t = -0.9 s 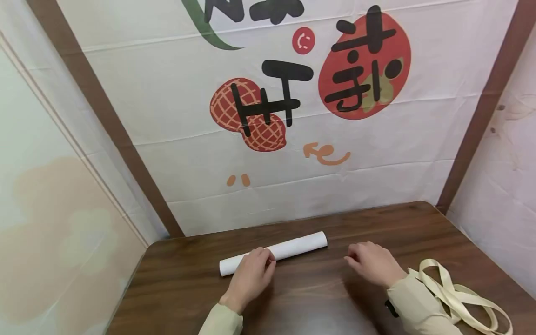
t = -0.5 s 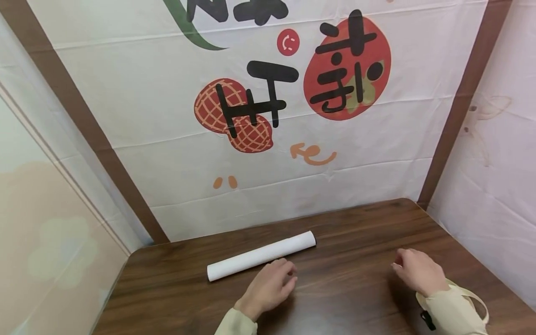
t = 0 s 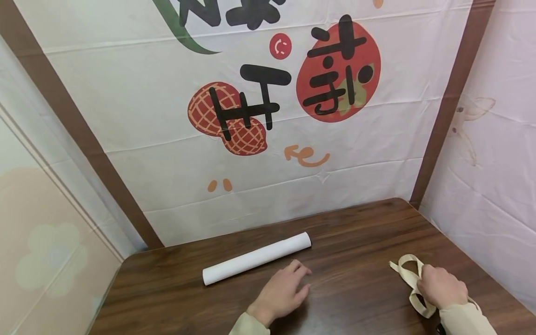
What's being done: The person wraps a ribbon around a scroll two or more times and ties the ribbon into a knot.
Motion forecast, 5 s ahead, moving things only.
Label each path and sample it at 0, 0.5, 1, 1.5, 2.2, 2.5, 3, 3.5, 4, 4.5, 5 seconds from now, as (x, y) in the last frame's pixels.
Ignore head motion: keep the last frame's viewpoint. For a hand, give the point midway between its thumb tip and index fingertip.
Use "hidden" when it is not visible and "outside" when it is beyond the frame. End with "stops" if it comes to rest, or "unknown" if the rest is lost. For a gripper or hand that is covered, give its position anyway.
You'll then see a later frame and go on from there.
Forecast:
cream satin ribbon: (416, 287) (412, 279) (421, 289) (404, 290) (393, 294) (393, 294) (366, 289) (353, 284) (277, 318) (282, 309) (283, 290)
left hand: (299, 279) (313, 285) (329, 286) (326, 297) (307, 307) (296, 304) (272, 299) (252, 301) (226, 311) (217, 315) (210, 318)
right hand: (412, 281) (406, 271) (361, 283) (331, 298) (307, 310) (300, 315) (302, 315) (304, 321) (306, 321) (311, 309) (310, 303)

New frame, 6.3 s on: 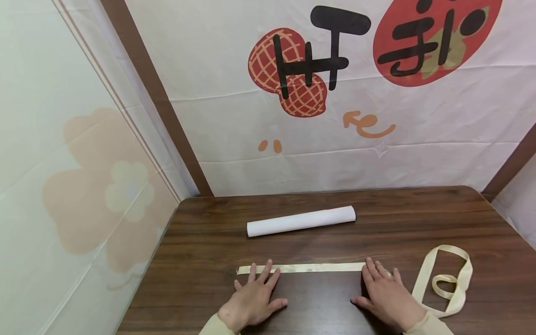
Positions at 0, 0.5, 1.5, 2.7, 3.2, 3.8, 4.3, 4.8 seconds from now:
cream satin ribbon: (358, 267) (374, 278) (389, 264) (379, 261) (374, 259) (371, 259) (376, 258) hidden
right hand: (345, 282) (364, 293) (389, 278) (412, 269) (418, 267) (428, 264) (426, 264) (358, 230)

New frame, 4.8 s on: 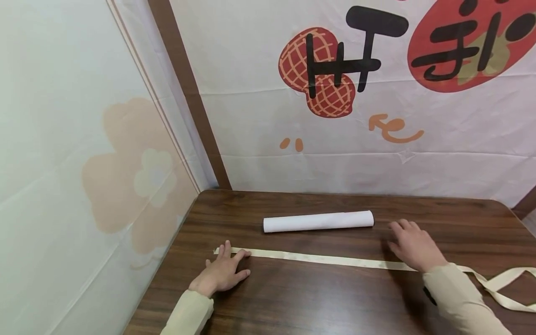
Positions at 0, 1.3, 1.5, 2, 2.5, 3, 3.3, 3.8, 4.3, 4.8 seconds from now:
white rolled paper scroll: (318, 221) (317, 226) (319, 226) (334, 216) (344, 228) (350, 254) (349, 265) (345, 270) (342, 270) (346, 270)
right hand: (378, 235) (337, 228) (338, 231) (353, 234) (353, 258) (345, 293) (342, 307) (336, 319) stops

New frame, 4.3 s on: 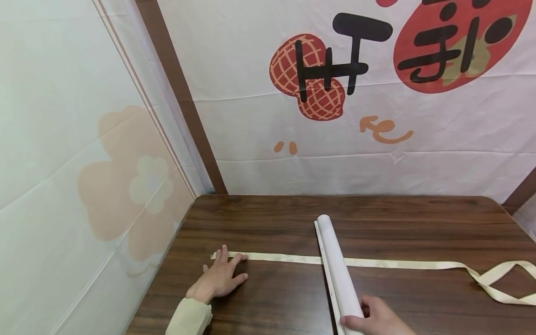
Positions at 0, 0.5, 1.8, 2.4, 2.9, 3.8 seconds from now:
cream satin ribbon: (389, 264) (389, 264) (389, 263) (384, 263) (377, 263) (374, 265)
left hand: (235, 265) (236, 264) (235, 265) (224, 259) (209, 255) (201, 257)
right hand: (336, 315) (334, 316) (359, 298) (389, 274) (400, 275) (426, 281)

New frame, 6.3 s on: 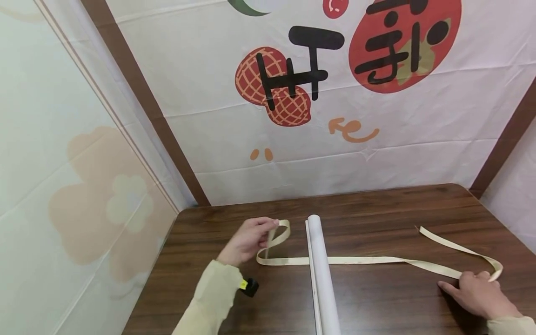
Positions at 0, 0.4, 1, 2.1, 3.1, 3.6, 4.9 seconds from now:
cream satin ribbon: (368, 260) (364, 260) (365, 260) (339, 238) (340, 262) (340, 262) (362, 272)
left hand: (267, 225) (308, 229) (361, 227) (366, 261) (384, 275) (391, 275) (358, 241)
right hand: (441, 283) (442, 279) (442, 277) (442, 278) (431, 295) (429, 304) (400, 286)

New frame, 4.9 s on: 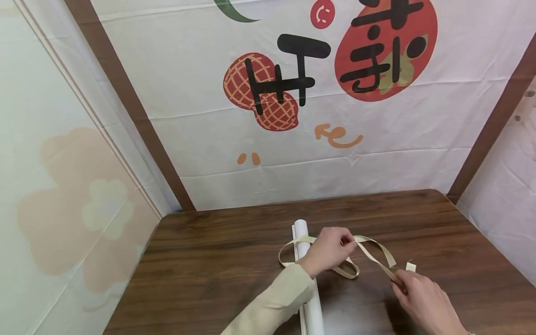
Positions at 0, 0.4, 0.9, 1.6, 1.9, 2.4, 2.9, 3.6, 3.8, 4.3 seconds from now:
cream satin ribbon: (348, 274) (331, 267) (306, 243) (298, 254) (294, 251) (294, 254) (294, 254) (300, 254) stops
left hand: (343, 244) (313, 229) (262, 217) (208, 221) (195, 228) (205, 260) (185, 277) (174, 261) (171, 255) (156, 251)
right hand: (383, 287) (376, 285) (367, 285) (356, 287) (359, 278) (364, 273) (371, 270) (405, 259) (415, 262) (428, 265)

